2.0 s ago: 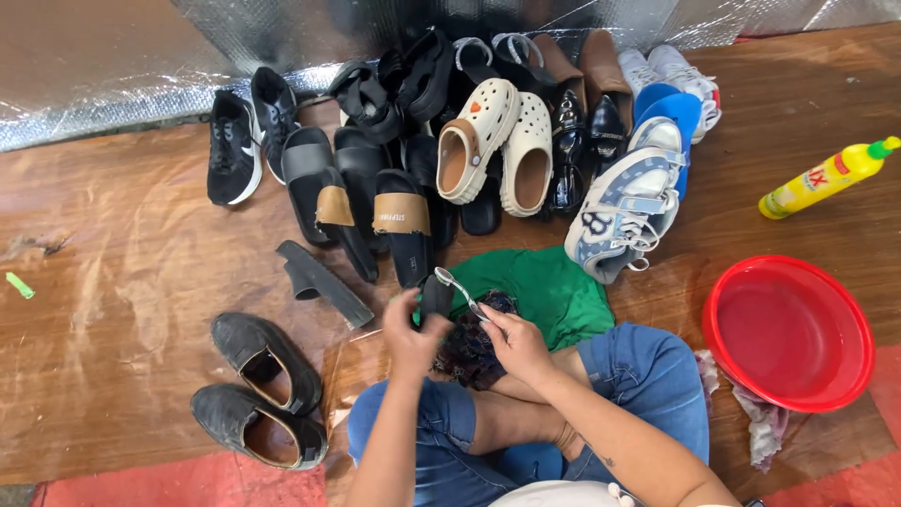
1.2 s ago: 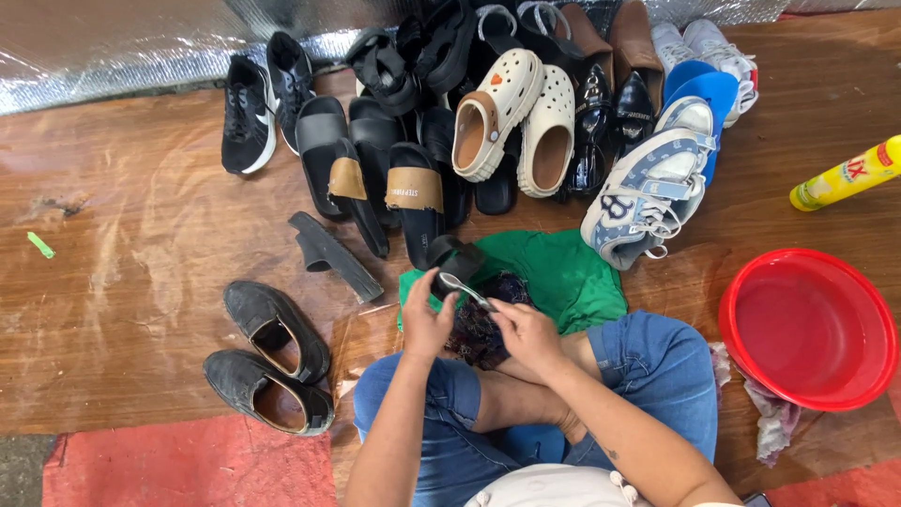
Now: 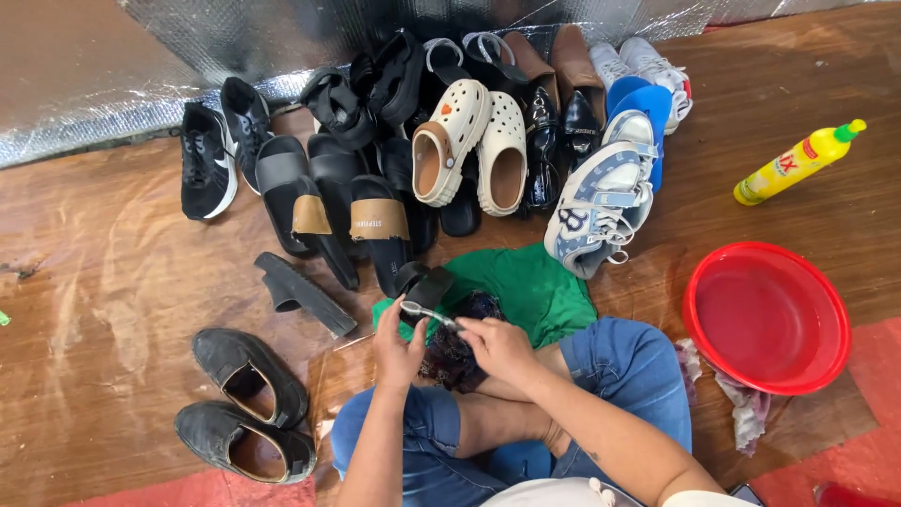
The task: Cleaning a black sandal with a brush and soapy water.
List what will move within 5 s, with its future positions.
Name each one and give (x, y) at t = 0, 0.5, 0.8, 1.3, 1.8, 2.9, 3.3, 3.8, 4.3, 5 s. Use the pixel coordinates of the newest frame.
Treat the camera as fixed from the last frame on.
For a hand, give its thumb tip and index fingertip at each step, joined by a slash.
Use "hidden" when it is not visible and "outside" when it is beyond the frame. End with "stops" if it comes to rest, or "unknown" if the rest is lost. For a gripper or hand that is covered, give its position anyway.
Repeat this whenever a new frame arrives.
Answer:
black slide sandal: (422, 290) (417, 291) (420, 288) (419, 292) (412, 293) (426, 304) (431, 309) (435, 313) (435, 317) (444, 312)
white toothbrush: (438, 317) (438, 302) (428, 306) (432, 301) (445, 294) (448, 304) (444, 301) (443, 293) (434, 301) (463, 330)
right hand: (464, 336)/(459, 323) (472, 326)/(465, 312) (465, 326)/(459, 312) (467, 323)/(461, 309) (471, 318)/(467, 314) (477, 329)/(474, 321) (477, 326)/(472, 313) (481, 312)/(478, 306) (473, 319)/(472, 313) (482, 345)/(478, 337)

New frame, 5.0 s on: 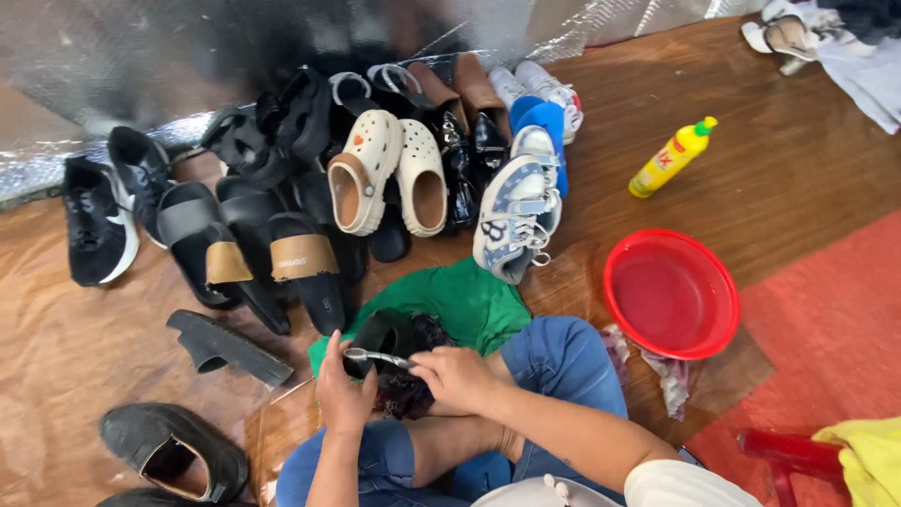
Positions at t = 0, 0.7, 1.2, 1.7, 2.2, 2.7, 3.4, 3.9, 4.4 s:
black slide sandal: (377, 345) (377, 349) (379, 347) (381, 343) (375, 345) (366, 344) stops
white toothbrush: (387, 359) (390, 343) (404, 334) (585, 44) (628, 254) (674, 364) (658, 382) stops
dark purple patterned rag: (411, 377) (411, 377) (411, 377) (411, 377) (411, 377) (411, 377) (411, 377) (407, 373) (471, 328)
left hand: (368, 369)/(335, 333) (365, 367)/(333, 337) (363, 368)/(334, 335) (365, 365)/(351, 336) (361, 368)/(344, 340) (353, 357)/(324, 353) (356, 355)/(324, 352) (352, 357)/(325, 354) (352, 351)/(329, 347)
right hand: (419, 371)/(414, 364) (422, 360)/(418, 354) (432, 351)/(430, 355) (589, 75)/(565, 71) (621, 282)/(623, 273) (656, 378)/(664, 383) (614, 348)/(652, 324) (422, 407)/(414, 370) (491, 302)/(487, 307)

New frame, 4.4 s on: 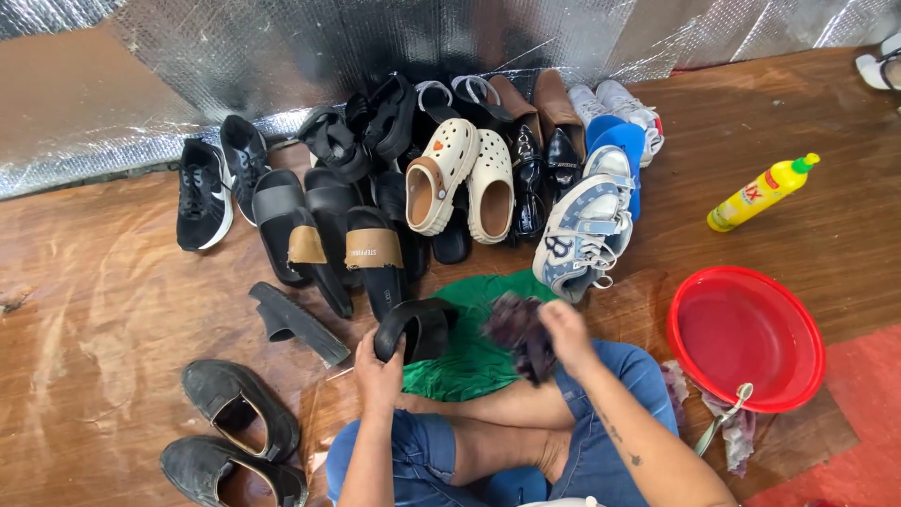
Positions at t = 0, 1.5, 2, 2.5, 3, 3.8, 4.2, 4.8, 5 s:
black slide sandal: (415, 331) (445, 356) (439, 358) (438, 353) (435, 344) (392, 333) (404, 336) (393, 325) (398, 324)
dark purple patterned rag: (521, 335) (450, 305) (463, 323) (464, 320) (463, 315) (403, 290) (422, 290) (447, 289) (446, 311)
left hand: (405, 339)/(384, 332) (429, 382)/(426, 347) (430, 380)/(429, 346) (428, 378)/(423, 343) (426, 364)/(412, 346) (395, 353)/(381, 342) (400, 363)/(380, 349) (363, 338)/(354, 336) (362, 339)/(352, 339)
right hand: (544, 312)/(539, 317) (451, 321)/(447, 335) (459, 366)/(453, 366) (464, 360)/(457, 362) (460, 325)/(471, 335) (412, 308)/(409, 292) (421, 312)/(419, 308) (426, 323)/(440, 290) (430, 353)/(449, 335)

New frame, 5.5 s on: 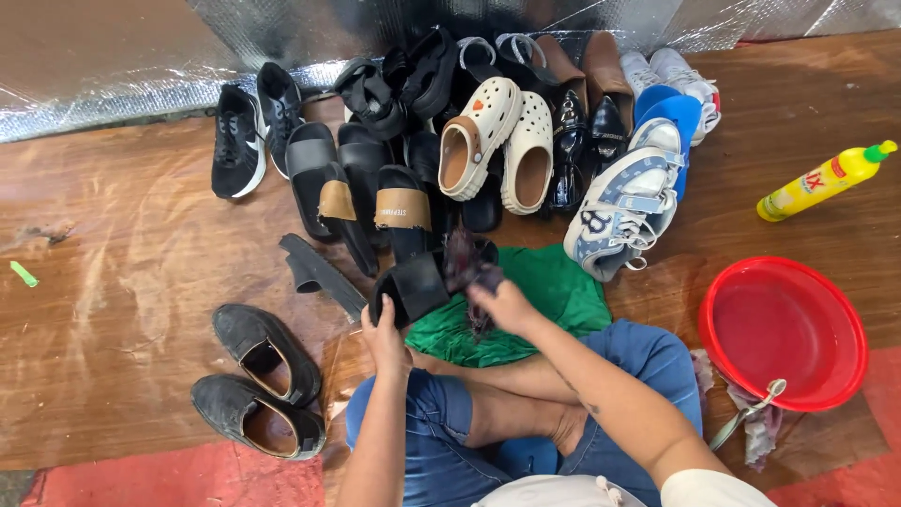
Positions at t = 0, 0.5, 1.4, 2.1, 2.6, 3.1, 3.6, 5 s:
black slide sandal: (425, 284) (433, 286) (481, 320) (478, 330) (493, 328) (469, 294) (436, 262) (471, 260)
dark purple patterned rag: (472, 273) (451, 279) (474, 298) (488, 317) (493, 314) (490, 276) (481, 240) (438, 298)
left hand: (387, 292)/(384, 299) (405, 295)/(394, 295) (454, 318)/(425, 292) (466, 329)/(458, 324) (471, 299)/(485, 306) (434, 299)/(477, 284) (381, 286)/(406, 274) (415, 306)/(417, 300)
right hand: (468, 293)/(468, 290) (441, 320)/(443, 316) (470, 283)/(483, 291) (477, 308)/(483, 298) (488, 318)/(487, 308) (477, 295)/(473, 271) (480, 268)/(476, 267) (436, 323)/(425, 293)

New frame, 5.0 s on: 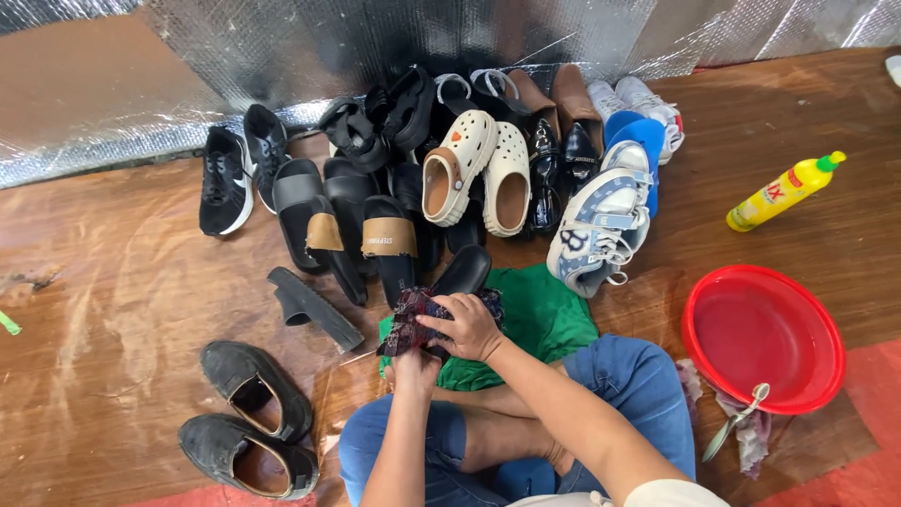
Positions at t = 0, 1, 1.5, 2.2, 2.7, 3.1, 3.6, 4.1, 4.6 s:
black slide sandal: (459, 282) (428, 288) (439, 286) (421, 321) (452, 292) (462, 283) (456, 293) (452, 294) (425, 306)
dark purple patterned rag: (427, 320) (465, 348) (463, 332) (460, 310) (491, 295) (487, 304) (482, 300) (477, 301) (484, 338)
left hand: (407, 329)/(409, 324) (393, 306)/(399, 303) (402, 315)/(409, 308) (440, 309)/(452, 334) (483, 328)/(467, 307) (471, 320)/(472, 328) (454, 310)/(449, 317) (425, 318)/(442, 312) (402, 308)/(384, 309)
right hand: (426, 345)/(413, 316) (463, 339)/(467, 340) (452, 349)/(454, 354) (451, 329)/(472, 296) (484, 286)/(484, 294) (502, 270)/(490, 285) (461, 322)/(466, 317) (463, 331)/(478, 332) (486, 320)/(493, 319)

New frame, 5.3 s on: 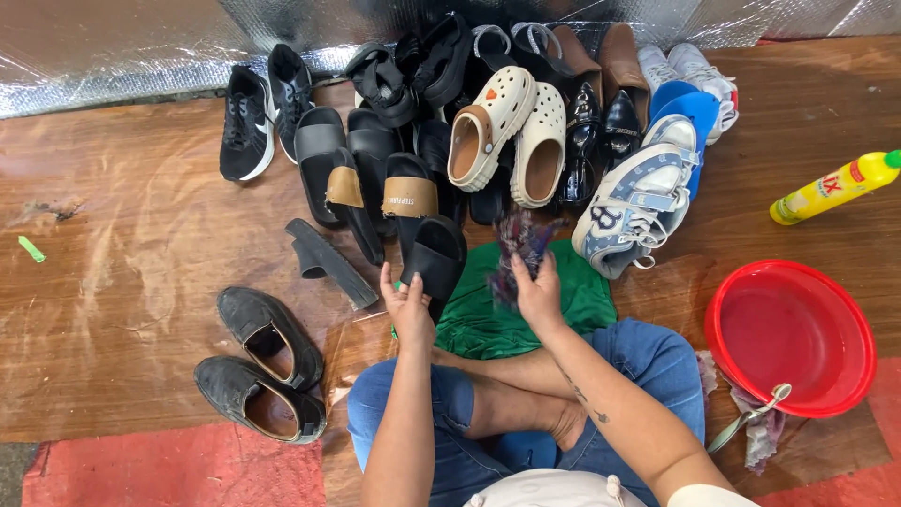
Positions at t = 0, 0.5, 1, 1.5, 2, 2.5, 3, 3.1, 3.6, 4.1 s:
black slide sandal: (431, 268) (435, 290) (435, 301) (422, 296) (423, 290) (432, 295) (427, 296) (432, 297) (425, 292) (430, 297)
dark purple patterned rag: (518, 253) (491, 267) (495, 267) (478, 291) (503, 295) (482, 309) (498, 301) (496, 304) (492, 297) (484, 299)
left hand: (416, 278)/(384, 267) (415, 275)/(406, 278) (465, 288)/(455, 281) (451, 287)/(450, 284) (454, 282)/(455, 285) (450, 282)/(450, 288) (447, 280)/(450, 290) (450, 279)/(451, 290) (442, 273)/(446, 281) (441, 276)/(445, 284)
right hand: (513, 258)/(519, 246) (481, 273)/(486, 258) (485, 272)/(491, 270) (479, 342)/(487, 324) (467, 360)/(482, 322) (474, 334)/(477, 331) (486, 341)/(483, 331) (481, 342)/(476, 338) (486, 348)/(481, 325) (480, 334)/(480, 324)

